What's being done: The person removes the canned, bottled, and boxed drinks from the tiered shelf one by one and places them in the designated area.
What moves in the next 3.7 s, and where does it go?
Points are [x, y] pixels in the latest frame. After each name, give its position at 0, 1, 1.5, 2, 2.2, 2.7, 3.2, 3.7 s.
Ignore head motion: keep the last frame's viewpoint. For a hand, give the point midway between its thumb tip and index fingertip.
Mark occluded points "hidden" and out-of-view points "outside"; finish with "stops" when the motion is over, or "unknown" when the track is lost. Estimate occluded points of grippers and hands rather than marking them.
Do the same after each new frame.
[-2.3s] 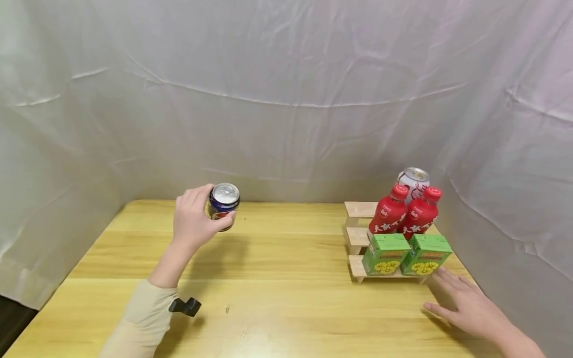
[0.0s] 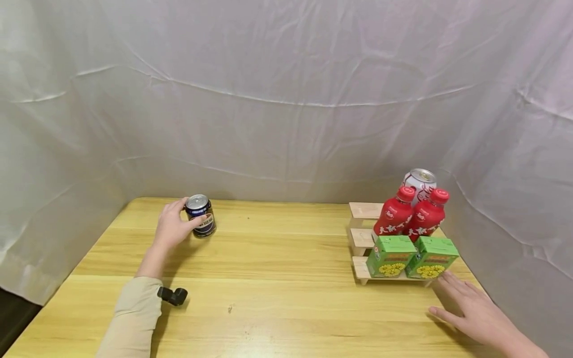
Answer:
left hand: [199, 206] [204, 198] [237, 190] [282, 182] [301, 180] [344, 181] [372, 178] [394, 178]

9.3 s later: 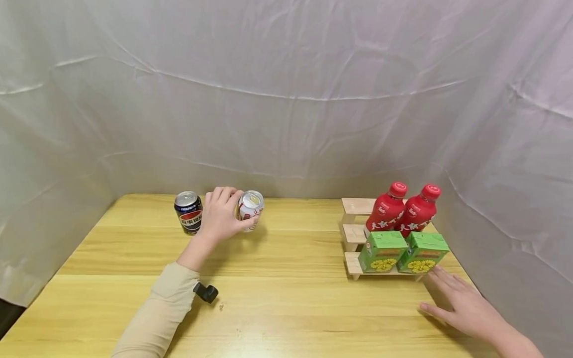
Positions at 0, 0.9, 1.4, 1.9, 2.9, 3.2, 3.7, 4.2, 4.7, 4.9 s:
left hand: [251, 207] [249, 211] [243, 209] [241, 209] [256, 203] [274, 202] [315, 202] [350, 202] [377, 203] [386, 204]

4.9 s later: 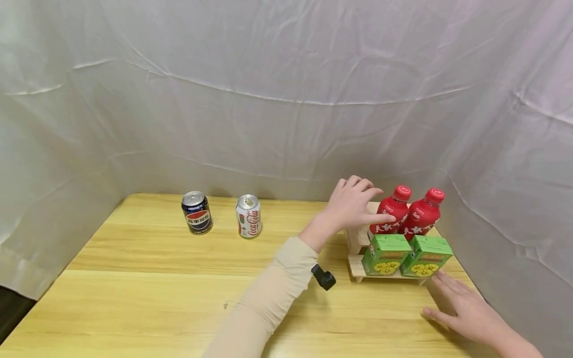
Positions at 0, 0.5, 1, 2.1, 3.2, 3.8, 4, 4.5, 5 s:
red drink bottle: [391, 214] [392, 213] [391, 213] [375, 210] [331, 210] [292, 214] [278, 216] [240, 219] [212, 224]
left hand: [390, 206] [399, 212] [399, 213] [383, 206] [338, 208] [298, 212] [282, 213] [244, 217] [216, 222]

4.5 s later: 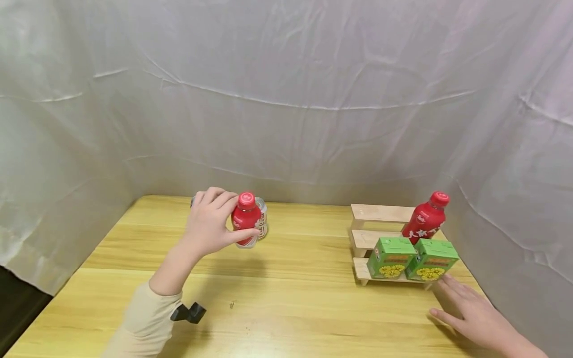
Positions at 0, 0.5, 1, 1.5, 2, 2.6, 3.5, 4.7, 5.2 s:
red drink bottle: [246, 220] [219, 226] [199, 227] [192, 229] [192, 232] [192, 233] [191, 226] stops
left hand: [251, 218] [223, 223] [205, 228] [200, 229] [198, 233] [197, 231] [188, 222] [251, 220] [290, 220]

